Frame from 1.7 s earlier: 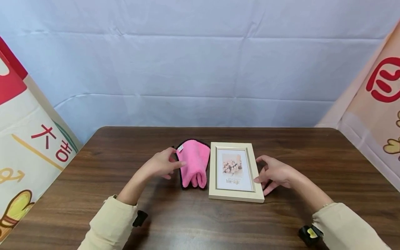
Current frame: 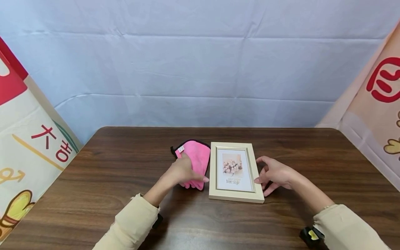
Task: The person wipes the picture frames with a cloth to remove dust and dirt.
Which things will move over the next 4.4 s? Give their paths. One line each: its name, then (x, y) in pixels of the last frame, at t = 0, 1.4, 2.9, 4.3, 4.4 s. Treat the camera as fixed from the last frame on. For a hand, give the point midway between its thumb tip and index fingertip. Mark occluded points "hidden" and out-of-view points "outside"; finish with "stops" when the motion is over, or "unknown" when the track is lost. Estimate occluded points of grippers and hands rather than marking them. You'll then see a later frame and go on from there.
pink cloth with black trim: (194, 162) (196, 158) (208, 156) (205, 161) (205, 160)
left hand: (201, 168) (193, 161) (206, 159) (206, 170) (206, 168)

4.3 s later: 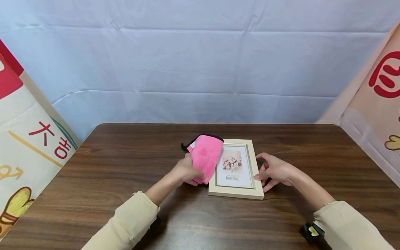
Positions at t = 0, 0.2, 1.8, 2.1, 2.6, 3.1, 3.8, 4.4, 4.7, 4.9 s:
pink cloth with black trim: (204, 158) (204, 157) (208, 159) (208, 165) (209, 161) (207, 149) (207, 143) (208, 156) (209, 164) (209, 164)
left hand: (206, 167) (206, 165) (208, 168) (208, 175) (208, 170) (209, 158) (208, 152) (207, 163) (207, 173) (207, 175)

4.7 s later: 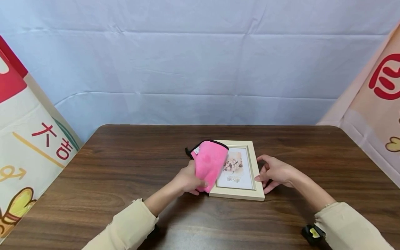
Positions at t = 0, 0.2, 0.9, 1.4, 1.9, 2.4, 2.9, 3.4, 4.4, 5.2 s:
pink cloth with black trim: (209, 165) (209, 165) (209, 151) (208, 143) (209, 149) (215, 138) (231, 140) (238, 146) (224, 143) (238, 147)
left hand: (208, 174) (208, 176) (208, 159) (209, 152) (209, 157) (213, 147) (227, 145) (231, 150) (221, 148) (232, 153)

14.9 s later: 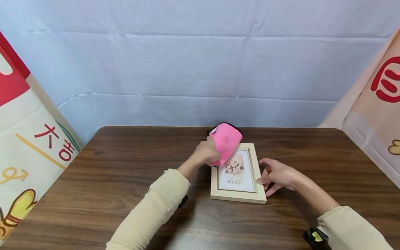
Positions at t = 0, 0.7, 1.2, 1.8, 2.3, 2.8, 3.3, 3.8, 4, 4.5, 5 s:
pink cloth with black trim: (224, 142) (227, 140) (244, 145) (236, 146) (220, 141) (227, 142) (243, 148) (239, 148) (231, 146) (219, 140) (224, 142)
left hand: (218, 148) (222, 145) (237, 149) (229, 149) (215, 146) (222, 147) (237, 153) (232, 152) (226, 149) (214, 146) (218, 147)

